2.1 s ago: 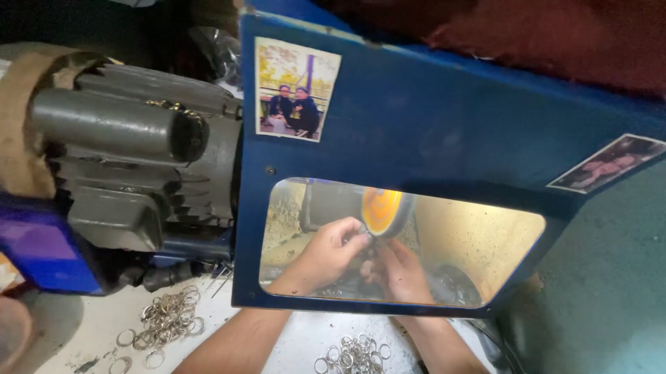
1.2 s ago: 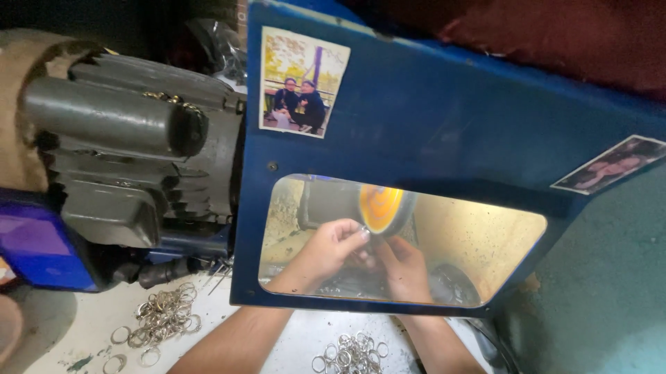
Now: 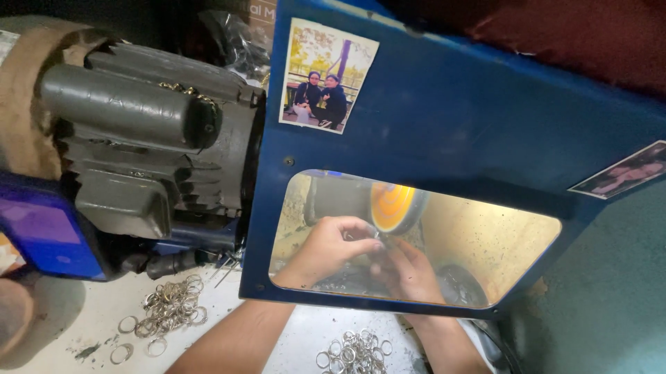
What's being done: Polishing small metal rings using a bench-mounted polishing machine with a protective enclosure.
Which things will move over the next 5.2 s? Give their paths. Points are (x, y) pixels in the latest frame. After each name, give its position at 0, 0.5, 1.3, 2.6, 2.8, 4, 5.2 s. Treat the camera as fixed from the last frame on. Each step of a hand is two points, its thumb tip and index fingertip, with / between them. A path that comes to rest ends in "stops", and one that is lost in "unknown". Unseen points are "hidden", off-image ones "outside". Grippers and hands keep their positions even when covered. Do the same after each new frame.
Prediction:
small silver ring: (379, 236) (375, 233) (379, 236) (379, 237) (375, 230) (384, 245) (385, 253)
left hand: (382, 244)/(381, 240) (378, 242)/(374, 239) (378, 241)/(378, 240) (382, 241)/(381, 244) (381, 234)/(382, 239) (380, 251)/(376, 259) (383, 260)/(378, 263)
right hand: (382, 241)/(369, 239) (379, 238)/(368, 235) (383, 241)/(373, 241) (382, 242)/(374, 234) (380, 235)/(372, 231) (383, 253)/(385, 248) (386, 261)/(389, 261)

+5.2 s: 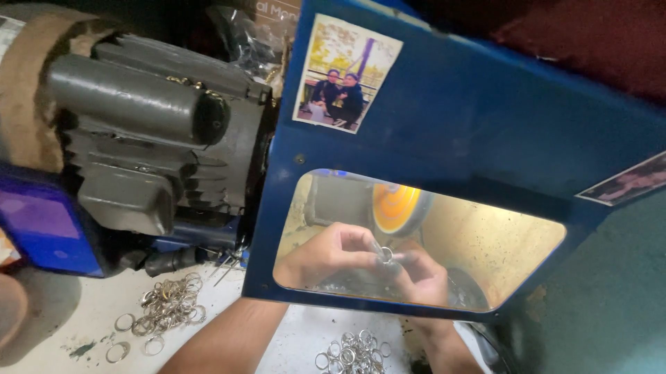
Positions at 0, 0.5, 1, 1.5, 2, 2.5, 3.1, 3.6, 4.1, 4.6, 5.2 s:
small silver ring: (386, 253) (381, 256) (380, 257) (375, 252) (376, 255) (383, 248) (376, 235) (375, 232) (377, 234) (389, 254) (384, 240)
left hand: (384, 261)/(379, 264) (379, 263)/(379, 263) (377, 263)/(376, 263) (375, 262)/(375, 262) (374, 262)/(372, 265) (377, 249)/(375, 253) (379, 238)/(380, 244) (379, 234)/(381, 246) (381, 235)/(385, 247) (389, 262)/(378, 263) (386, 242)/(379, 255)
right hand: (386, 262)/(389, 262) (382, 267)/(400, 255) (381, 267)/(389, 254) (383, 266)/(377, 250) (380, 266)/(381, 258) (382, 250)/(378, 245) (380, 241)/(372, 234) (382, 238)/(375, 236) (382, 239)/(377, 234) (391, 260)/(388, 255) (388, 246)/(377, 242)

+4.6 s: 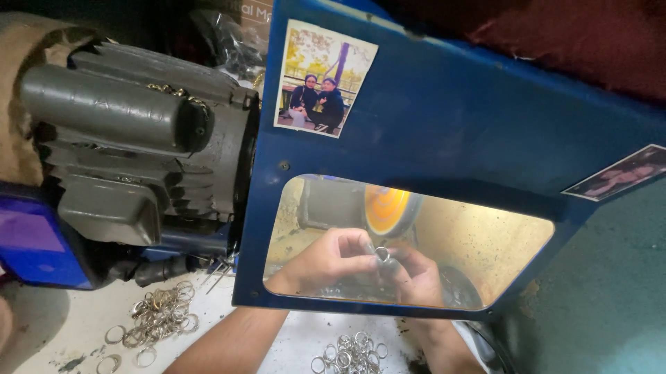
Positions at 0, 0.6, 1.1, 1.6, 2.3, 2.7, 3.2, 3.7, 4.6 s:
small silver ring: (382, 253) (377, 239) (374, 246) (370, 233) (372, 234) (373, 231) (371, 234) (372, 236) (373, 249)
left hand: (382, 261)/(371, 263) (379, 242)/(372, 255) (376, 255)/(366, 259) (374, 238)/(371, 245) (374, 237)/(379, 240) (376, 237)/(379, 240) (376, 241)/(377, 244) (373, 240)/(377, 248) (369, 252)/(374, 250)
right hand: (385, 259)/(381, 255) (380, 246)/(370, 242) (379, 249)/(376, 241) (375, 238)/(368, 239) (376, 240)/(367, 236) (378, 238)/(370, 236) (379, 236)/(370, 245) (379, 242)/(370, 239) (377, 257)/(375, 251)

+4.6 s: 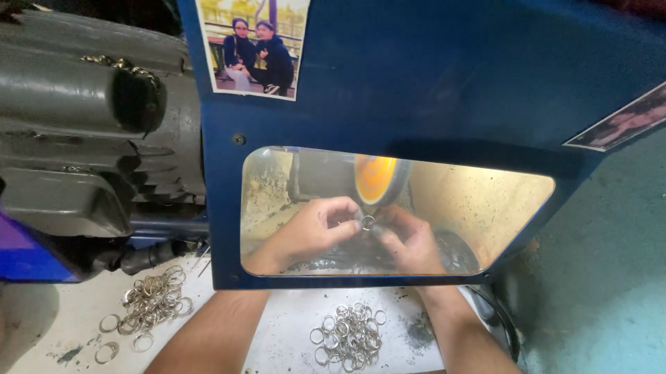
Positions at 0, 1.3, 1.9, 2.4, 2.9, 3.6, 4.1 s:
small silver ring: (367, 221) (371, 212) (366, 216) (361, 219) (361, 220) (364, 218) (372, 208)
smartphone with purple screen: (26, 249) (26, 249) (26, 249) outside outside outside outside
left hand: (363, 225)/(368, 223) (363, 217)/(360, 206) (69, 298)/(23, 273) (62, 224)/outside (62, 224)/outside (331, 258)/(338, 237) (369, 214)/(365, 215)
right hand: (373, 229)/(370, 223) (376, 216)/(379, 207) (363, 218)/(364, 218) (362, 223)/(364, 224) (355, 225)/(361, 225) (366, 223)/(362, 222) (379, 211)/(367, 212)

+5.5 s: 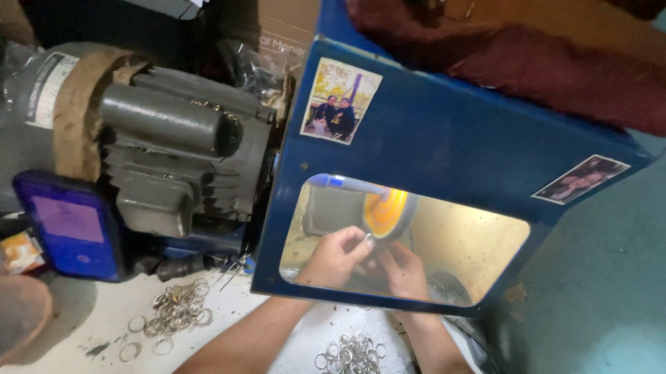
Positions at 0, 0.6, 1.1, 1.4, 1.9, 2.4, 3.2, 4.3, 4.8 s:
small silver ring: (369, 237) (367, 245) (349, 233) (347, 226) (351, 229) (352, 230) (361, 242) (377, 256) (382, 252)
green polishing compound bar: hidden hidden hidden (362, 267) (371, 253) (375, 256) (365, 270) hidden hidden
left hand: (374, 240)/(373, 251) (367, 250)/(368, 255) (350, 234)/(343, 227) (347, 230)/(345, 226) (352, 232)/(347, 232) (354, 232)/(350, 232) (364, 249)/(361, 241) (375, 265)/(372, 260) (380, 264)/(379, 249)
right hand: (376, 242)/(368, 249) (370, 259)/(367, 252) (357, 265)/(358, 237) (373, 279)/(358, 249) (362, 260)/(364, 238) (369, 253)/(367, 242) (358, 275)/(352, 254) (375, 263)/(377, 258) (383, 259)/(383, 252)

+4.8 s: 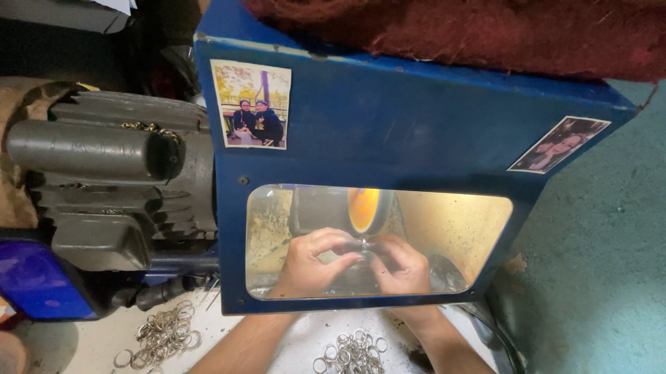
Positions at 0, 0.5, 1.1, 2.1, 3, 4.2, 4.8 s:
left hand: (362, 258)/(359, 244) (365, 255)/(365, 245) (360, 244)/(363, 240) (363, 244)/(368, 238) (360, 246)/(358, 244) (359, 243)/(357, 240) (365, 243)/(364, 237)
right hand: (365, 252)/(365, 246) (370, 249)/(369, 242) (365, 244)/(367, 239) (372, 244)/(375, 243) (358, 256)/(361, 243) (361, 244)/(359, 237) (368, 242)/(376, 233)

